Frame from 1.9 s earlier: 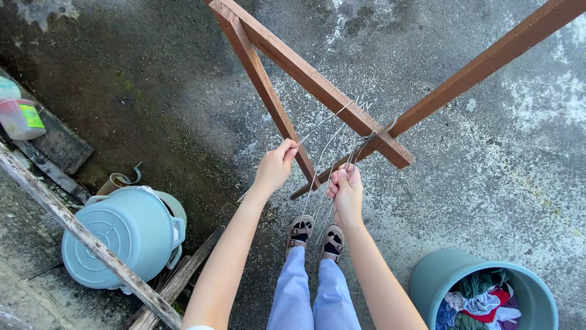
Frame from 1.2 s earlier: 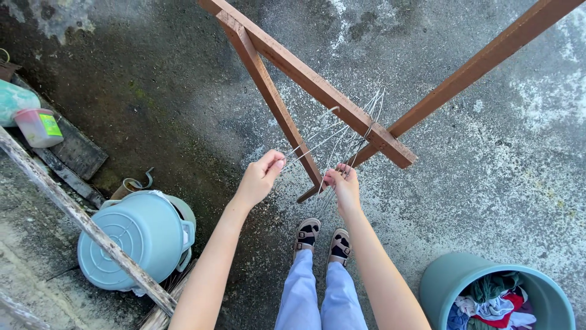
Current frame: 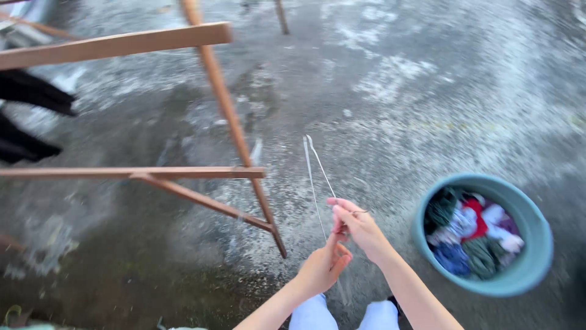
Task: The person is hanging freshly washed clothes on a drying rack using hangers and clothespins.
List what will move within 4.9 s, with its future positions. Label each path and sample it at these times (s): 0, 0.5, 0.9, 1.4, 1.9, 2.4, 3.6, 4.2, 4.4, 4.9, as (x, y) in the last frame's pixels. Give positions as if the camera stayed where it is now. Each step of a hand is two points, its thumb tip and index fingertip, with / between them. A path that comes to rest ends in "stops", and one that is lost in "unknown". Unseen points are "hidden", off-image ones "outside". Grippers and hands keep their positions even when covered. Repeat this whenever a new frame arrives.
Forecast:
wire clothes hanger: (330, 211) (512, 276) (535, 291) (516, 273) (514, 256) (511, 256) outside outside outside outside
olive green skirt: (483, 255) (483, 255) (483, 255) (483, 255) (457, 250) (466, 248) outside outside outside outside
left hand: (346, 258)/(343, 239) (408, 247)/(403, 237) (423, 254)/(418, 248) (430, 264)/(426, 258) (458, 263)/(444, 251) (457, 251)/(455, 255) (585, 207)/outside outside outside outside
right hand: (338, 208)/(327, 202) (512, 259)/(501, 257) (538, 288)/(529, 284) (515, 271)/(510, 268) (515, 264)/(510, 261) (512, 263)/(507, 261) outside outside outside outside

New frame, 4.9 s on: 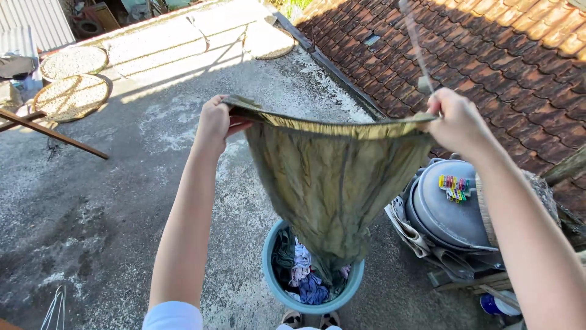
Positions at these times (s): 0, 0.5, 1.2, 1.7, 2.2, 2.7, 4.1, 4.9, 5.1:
wire clothes hanger: (428, 82) (414, 195) (394, 158) (356, 209) (366, 180) (390, 173) (373, 170) (329, 128) (324, 123)
olive green skirt: (330, 183) (326, 215) (312, 192) (320, 218) (338, 225) (355, 225) (351, 227) (320, 212) (319, 210)
left hand: (225, 106)/(238, 99) (289, 145)/(296, 149) (314, 126)/(321, 131) (260, 123)/(260, 124) (315, 163)/(298, 165) (306, 177)/(309, 164) (305, 177)/(310, 168) (259, 148)/(263, 139) (253, 148)/(259, 138)
right hand: (430, 116)/(437, 110) (394, 188)/(409, 182) (436, 148)/(410, 172) (349, 206)/(359, 224) (363, 175)/(376, 196) (385, 162)/(394, 182) (361, 163)/(374, 184) (384, 184)/(392, 178) (390, 185)/(386, 168)

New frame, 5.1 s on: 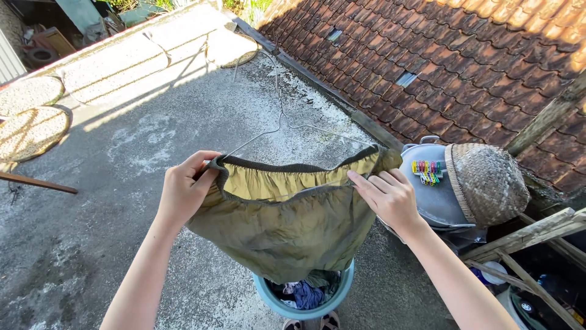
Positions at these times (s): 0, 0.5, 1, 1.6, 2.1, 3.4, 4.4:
wire clothes hanger: (284, 133) (287, 152) (282, 126) (268, 138) (287, 140) (292, 104) (284, 120)
olive green skirt: (291, 220) (291, 221) (300, 205) (289, 216) (294, 219) (289, 201) (280, 208)
left hand: (215, 168)/(220, 156) (208, 176)/(213, 166) (218, 174)/(217, 165) (217, 172)/(217, 166) (229, 175)/(229, 165) (230, 136)/(225, 142) (231, 162)/(228, 165)
right hand: (356, 186)/(350, 170) (399, 174)/(404, 167) (398, 119)/(409, 109) (372, 149)/(374, 146) (381, 139)/(384, 147) (389, 131)/(393, 115) (366, 137)/(371, 130)

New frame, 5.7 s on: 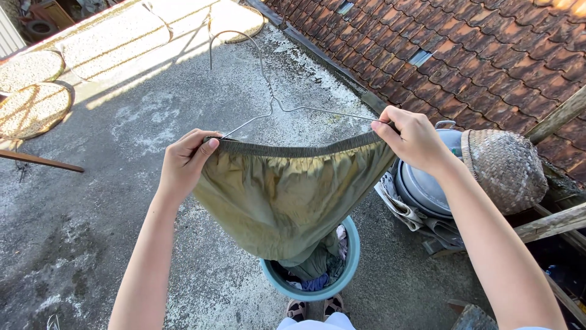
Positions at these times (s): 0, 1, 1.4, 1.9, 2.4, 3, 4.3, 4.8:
wire clothes hanger: (277, 112) (361, 125) (383, 117) (370, 105) (302, 29) outside outside outside
olive green skirt: (288, 202) (315, 203) (322, 203) (325, 205) (288, 175) (284, 165) (123, 147) outside
left hand: (216, 141)/(220, 138) (243, 147)/(244, 147) (233, 142)/(237, 141) (253, 147)/(251, 123) (231, 43)/(239, 55) outside outside outside
right hand: (374, 126)/(383, 128) (362, 117)/(360, 128) (393, 106)/(394, 127) (370, 93)/(376, 114) (374, 35)/(370, 11) (363, 46)/(381, 61) (49, 32)/(52, 44) outside

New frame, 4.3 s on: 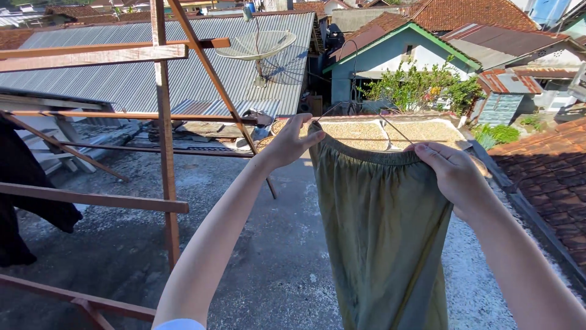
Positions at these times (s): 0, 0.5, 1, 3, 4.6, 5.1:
wire clothes hanger: (380, 119) (276, 79) (214, 56) hidden (55, 41) hidden
olive green skirt: (385, 234) (298, 148) (262, 74) (131, 59) (115, 50) (98, 68)
left hand: (324, 135)/(308, 115) (253, 92)/(240, 82) (196, 73)/(192, 71) unknown
right hand: (421, 148)/(407, 152) (320, 90)/(315, 101) (263, 61)/(260, 71) (118, 18)/(120, 20) (89, 31)/(90, 35) (86, 44)/(92, 47)

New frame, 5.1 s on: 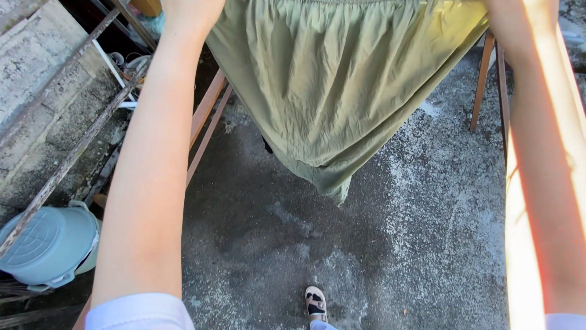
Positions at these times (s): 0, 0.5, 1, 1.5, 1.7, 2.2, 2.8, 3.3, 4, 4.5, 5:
olive green skirt: (334, 82) (315, 88) (323, 86) (272, 76) stops
right hand: outside (446, 32)/(458, 18) (426, 123)/(435, 119) (407, 128)/(425, 118) (396, 132)/(409, 124) (361, 146)/(371, 130) (337, 154)/(348, 128) (320, 176)/(327, 139) (149, 286)/(134, 243) (69, 313)/(61, 278) (60, 311)/(58, 286)

